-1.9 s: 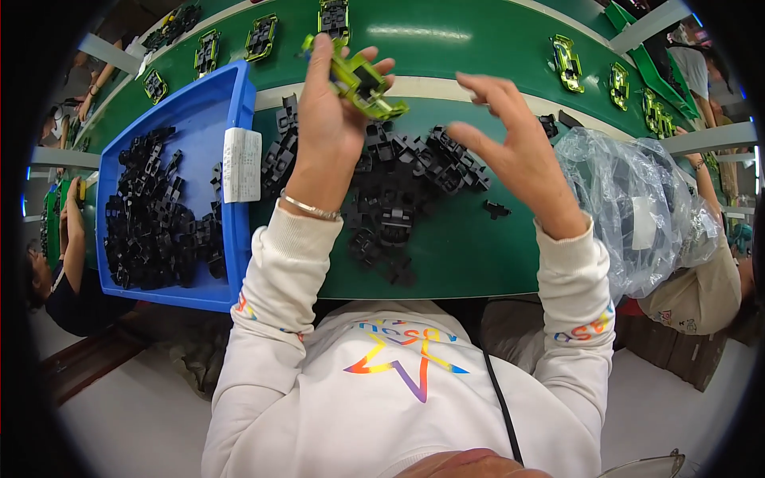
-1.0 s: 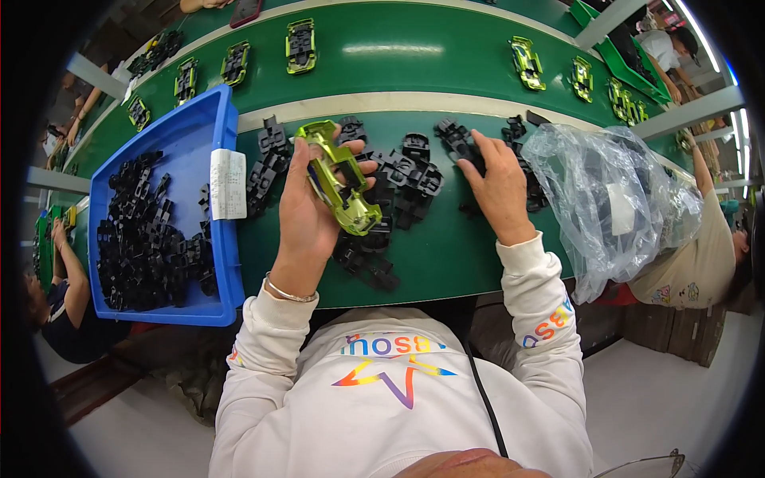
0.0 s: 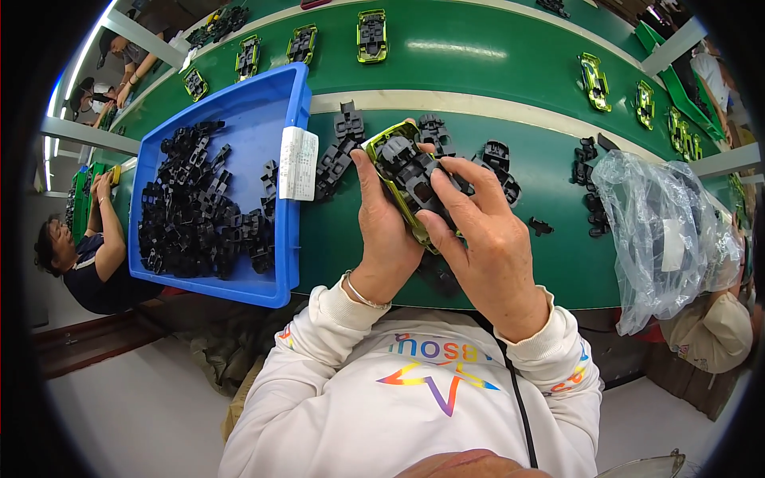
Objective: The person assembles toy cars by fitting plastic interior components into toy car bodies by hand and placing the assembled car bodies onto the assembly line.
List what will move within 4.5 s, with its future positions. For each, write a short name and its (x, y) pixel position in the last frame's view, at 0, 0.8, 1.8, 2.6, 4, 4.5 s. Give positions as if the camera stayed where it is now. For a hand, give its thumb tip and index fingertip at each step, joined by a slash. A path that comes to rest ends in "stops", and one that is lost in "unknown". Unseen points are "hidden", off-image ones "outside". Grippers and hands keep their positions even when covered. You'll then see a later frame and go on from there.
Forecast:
lime green toy car body: (406, 185) (410, 184) (424, 187) (460, 205) (454, 185) (468, 189)
black plastic car interior: (415, 177) (414, 177) (423, 177) (458, 197) (454, 177) (468, 181)
small black plastic seat piece: hidden hidden hidden hidden (567, 183) (515, 187)
left hand: (345, 156)/(407, 130) (357, 156)/(414, 133) (404, 166)/(433, 150) (449, 198)/(429, 140) (448, 161)/(455, 140) (439, 156)/(464, 146)
right hand: (430, 218)/(439, 176) (427, 223)/(426, 184) (456, 233)/(436, 192) (461, 161)/(462, 152) (573, 193)/(576, 184) (538, 172)/(525, 161)

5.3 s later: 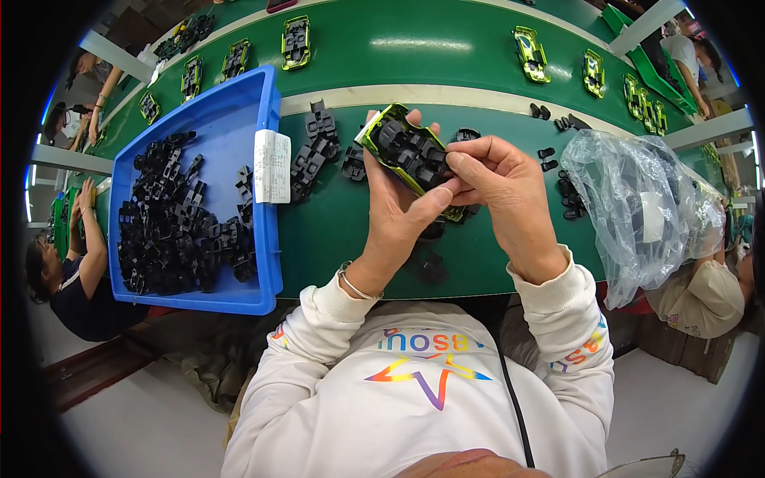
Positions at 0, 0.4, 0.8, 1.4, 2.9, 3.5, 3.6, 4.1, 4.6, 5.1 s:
lime green toy car body: (414, 163) (421, 167) (435, 172) (397, 41) (362, 28) stops
lime green toy car body: (531, 54) (531, 54) (531, 54) (531, 54) (369, 181) (382, 180) (386, 180) (406, 180) (408, 165) (405, 160)
black plastic car interior: (411, 154) (418, 157) (430, 160) (396, 39) (362, 26) stops
black plastic car interior: hidden hidden hidden hidden (474, 162) (531, 185) (519, 190) (524, 171) (416, 163) (408, 156)
left hand: (439, 184)/(383, 114) (429, 180)/(374, 111) (429, 177)/(393, 112) (390, 36)/(385, 31) (338, 141)/(366, 133) (350, 140)/(379, 133) unknown
right hand: (457, 153)/(450, 155) (448, 162)/(447, 155) (443, 165)/(440, 165) (511, 85)/(528, 70) (499, 173)/(470, 154) (537, 150)/(529, 144) (526, 154)/(522, 140) (524, 190)/(540, 163) (433, 201)/(441, 157) (420, 203)/(427, 158)

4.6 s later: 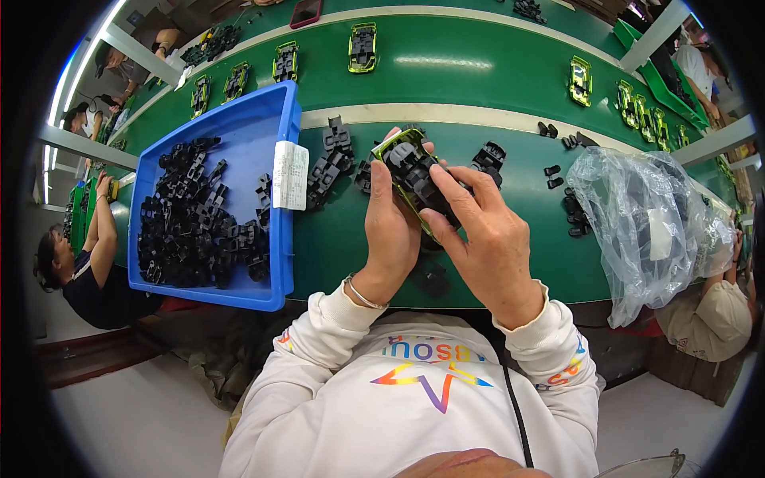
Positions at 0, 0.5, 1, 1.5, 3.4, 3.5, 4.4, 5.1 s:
lime green toy car body: (412, 179) (410, 175) (411, 167) (416, 162) (426, 175) (418, 176) (428, 183) (421, 194)
black plastic car interior: (418, 177) (413, 171) (409, 165) (415, 160) (425, 170) (417, 173) (428, 178) (421, 188)
small black plastic seat piece: hidden hidden hidden hidden (549, 236) (557, 241) (550, 213) (543, 204)
left hand: (368, 162)/(403, 135) (368, 163)/(410, 143) (409, 159)/(399, 125) (412, 152)/(403, 123) (423, 149)/(437, 139) (415, 152)/(431, 142) (430, 155)/(438, 145) (418, 167)/(430, 160)
right hand: (433, 213)/(441, 171) (423, 215)/(429, 173) (480, 200)/(480, 179) (447, 217)/(459, 206) (559, 230)/(555, 227) (567, 236)/(561, 228) (550, 222)/(557, 206) (548, 216)/(546, 205)

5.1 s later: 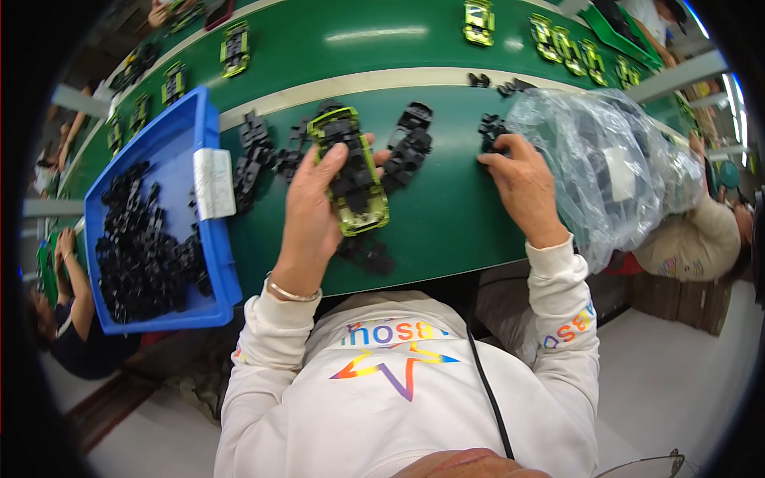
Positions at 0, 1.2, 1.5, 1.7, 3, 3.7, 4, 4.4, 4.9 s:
lime green toy car body: (349, 171) (355, 167) (367, 168) (380, 166) (350, 10) (338, 7) stops
lime green toy car body: (478, 20) (478, 20) (478, 20) (478, 20) (478, 20) (451, 14) (456, 16) (446, 19) (411, 2)
black plastic car interior: (348, 164) (353, 152) (365, 156) (379, 154) (351, 8) (338, 6) stops
black plastic car interior: (410, 127) (410, 127) (410, 127) (410, 127) (411, 121) (418, 127) (414, 127) (418, 132) (451, 119)
small black plastic seat piece: (488, 159) (370, 172) (370, 170) (379, 166) hidden hidden hidden hidden hidden
left hand: (337, 143)/(353, 132) (364, 174)/(366, 122) (364, 176)/(356, 128) (373, 176)/(365, 126) (341, 9)/(312, 1) (434, 23)/(426, 28) (445, 19)/(427, 17) (431, 23)/(428, 33) (387, 25)/(393, 13)
right hand: (496, 170)/(492, 159) (397, 163)/(393, 128) (391, 169)/(393, 130) (395, 168)/(396, 131) (442, 123)/(423, 98) (454, 120)/(439, 86) (418, 147)/(435, 120) (438, 144)/(454, 107) (455, 131)/(455, 105)

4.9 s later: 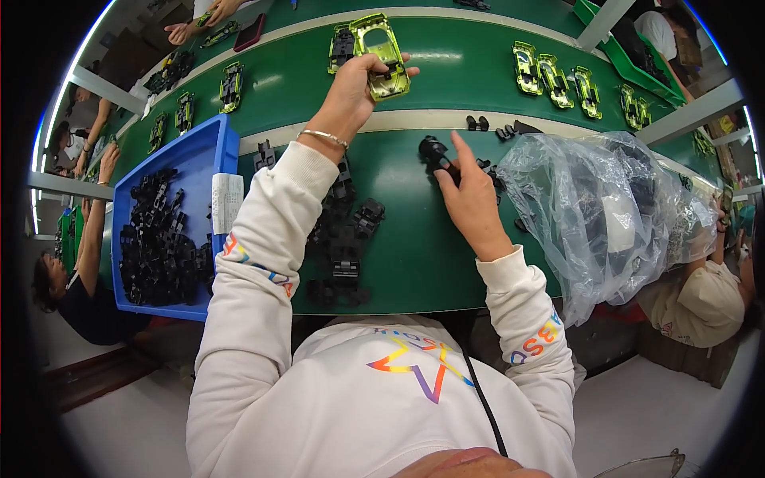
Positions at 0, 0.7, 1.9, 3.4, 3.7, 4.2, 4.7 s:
lime green toy car body: (380, 56) (336, 113) (303, 127) (344, 128) (358, 139) (378, 150) (394, 69)
black plastic car interior: (440, 161) (371, 160) (337, 131) (360, 131) (367, 140) (375, 151) (387, 70)
left hand: (382, 67)/(393, 52) (323, 118)/(352, 104) (309, 141)/(346, 126) (333, 141)/(370, 127) (361, 138)/(377, 122) (377, 159)/(377, 127) (388, 62)/(393, 63)
right hand: (443, 173)/(446, 147) (380, 176)/(395, 133) (350, 169)/(359, 132) (383, 189)/(367, 143) (390, 171)/(396, 121) (392, 128)/(387, 118) (445, 153)/(452, 132)

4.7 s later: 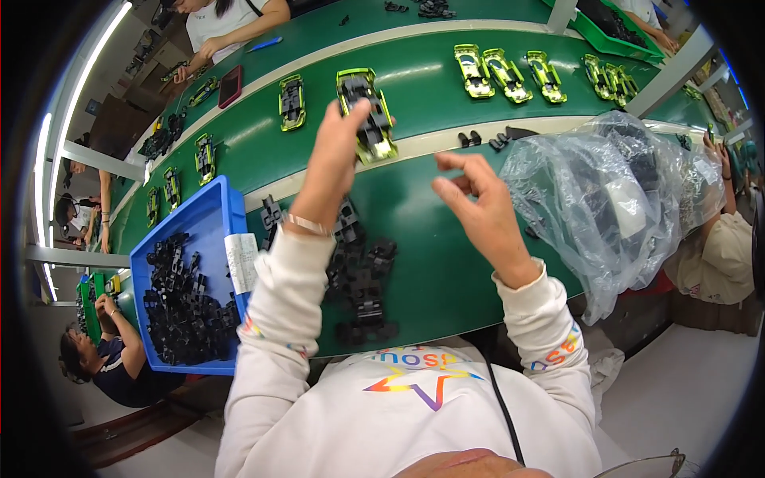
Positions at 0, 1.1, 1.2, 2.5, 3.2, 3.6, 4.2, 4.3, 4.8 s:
lime green toy car body: (366, 116) (343, 86) (344, 88) (415, 143) (423, 156) (416, 140) (335, 91) (339, 92) (320, 96)
black plastic car interior: (365, 110) (343, 84) (344, 85) (414, 135) (421, 145) (415, 134) (336, 89) (340, 90) (320, 94)
small black plastic seat piece: (470, 139) (470, 139) (470, 139) (421, 145) (423, 157) hidden hidden hidden hidden
left hand: (364, 102)/(369, 100) (343, 83)/(333, 94) (342, 84)/(335, 95) (405, 128)/(410, 111) (420, 156)/(420, 126) (408, 132)/(418, 122) (332, 86)/(338, 87) (333, 85)/(335, 84) (421, 63)/(403, 60)
right hand: (437, 184)/(440, 161) (479, 174)/(474, 150) (487, 175)/(483, 151) (428, 154)/(428, 142) (436, 163)/(443, 138) (445, 154)/(457, 119) (484, 161)/(484, 141) (482, 160)/(482, 140) (453, 202)/(448, 180)

